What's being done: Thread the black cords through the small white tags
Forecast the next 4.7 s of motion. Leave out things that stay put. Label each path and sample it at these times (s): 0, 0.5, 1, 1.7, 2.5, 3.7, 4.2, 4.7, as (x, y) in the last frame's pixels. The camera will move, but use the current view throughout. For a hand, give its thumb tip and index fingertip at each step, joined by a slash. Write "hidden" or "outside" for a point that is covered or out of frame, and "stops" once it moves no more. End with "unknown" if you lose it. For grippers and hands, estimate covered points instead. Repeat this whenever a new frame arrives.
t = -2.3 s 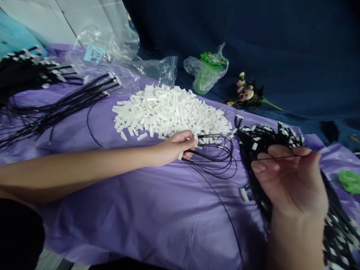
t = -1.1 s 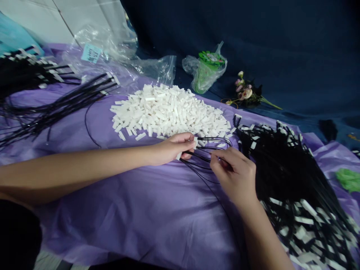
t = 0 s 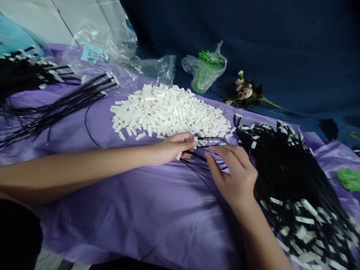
black cord bundle with white tags: (204, 156) (208, 154) (206, 153) (208, 154) (206, 158) (208, 165) (242, 175) hidden
left hand: (200, 144)/(191, 146) (198, 140)/(190, 144) (199, 140)/(189, 144) (199, 142)/(190, 145) (200, 147)/(193, 150) (200, 151)/(189, 154) (200, 168)/(207, 159) (120, 65)/(107, 60)
right hand: (211, 157)/(210, 153) (203, 178)/(196, 180) (231, 154)/(222, 153) (218, 157)/(220, 160) (210, 156)/(210, 162) (220, 152)/(221, 143) outside/(311, 171) (297, 157)/(312, 154)

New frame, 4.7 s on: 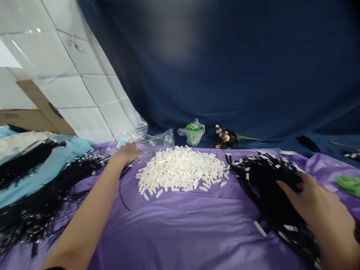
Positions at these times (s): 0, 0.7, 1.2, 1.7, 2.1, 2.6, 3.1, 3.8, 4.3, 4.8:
black cord bundle with white tags: hidden hidden hidden (217, 231) (217, 238) (210, 237) (208, 238) (209, 248) (210, 247) (219, 245)
small white tag: hidden hidden hidden hidden hidden hidden (210, 187) (207, 195) (209, 192) (203, 181)
right hand: (279, 178)/(292, 173) (227, 189)/(227, 181) (224, 190)/(223, 184) (222, 189)/(217, 184) (211, 192)/(205, 186) (211, 193)/(203, 186) (215, 189)/(213, 187) (210, 193)/(210, 195) (206, 198)/(211, 198) (207, 215)/(213, 219)

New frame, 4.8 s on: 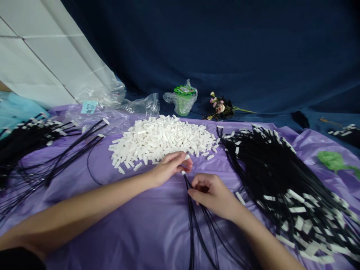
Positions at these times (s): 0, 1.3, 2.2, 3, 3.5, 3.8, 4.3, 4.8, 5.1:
left hand: (186, 155)/(190, 164) (186, 155)/(188, 156) (184, 156)/(186, 158) (188, 157)/(189, 159) stops
right hand: (188, 192)/(193, 195) (187, 193)/(191, 197) (190, 187)/(190, 191) (192, 177)/(192, 179) (238, 150)/(232, 152) (233, 153)/(234, 146) (204, 166)/(203, 173) (200, 170)/(204, 183) (200, 170)/(203, 182)

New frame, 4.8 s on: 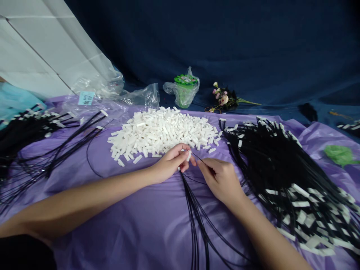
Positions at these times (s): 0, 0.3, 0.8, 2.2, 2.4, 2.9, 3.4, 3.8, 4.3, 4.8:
right hand: (200, 164)/(204, 176) (201, 163)/(204, 175) (203, 163)/(204, 172) (199, 164)/(199, 157) (195, 176)/(194, 176) (190, 184)/(186, 187) (195, 178)/(189, 179) (258, 135)/(248, 139) (202, 161)/(203, 167) (202, 161)/(202, 166)

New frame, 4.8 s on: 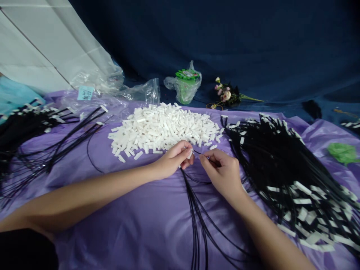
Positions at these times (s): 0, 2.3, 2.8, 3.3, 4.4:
black cord bundle with white tags: (195, 208) (196, 209) (196, 210) (189, 190) (196, 211)
small white tag: (190, 154) (189, 155) (189, 155) (189, 154) (186, 148)
left hand: (192, 149)/(191, 153) (192, 151)/(190, 154) (192, 151)/(190, 153) (191, 150)/(190, 153) (188, 144)/(187, 147)

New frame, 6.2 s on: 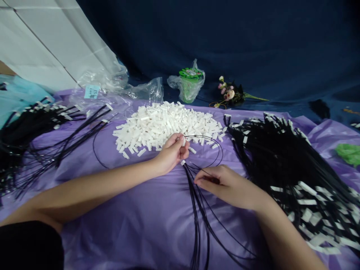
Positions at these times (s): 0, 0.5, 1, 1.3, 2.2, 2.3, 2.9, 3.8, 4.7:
small white tag: (183, 141) (158, 112) (134, 94) (134, 97) (190, 145) stops
left hand: (185, 138)/(183, 140) (159, 112)/(157, 113) (135, 96)/(129, 92) (136, 97)/(130, 95) (192, 142)/(192, 143) (192, 143)/(193, 144) (193, 146)/(193, 148) stops
right hand: (199, 182)/(198, 188) (195, 186)/(190, 177) (195, 185)/(186, 167) (195, 186)/(186, 165) (207, 156)/(204, 156) (207, 154)/(204, 155) (204, 153)/(201, 152) (201, 164)/(199, 162) (194, 170)/(192, 170)

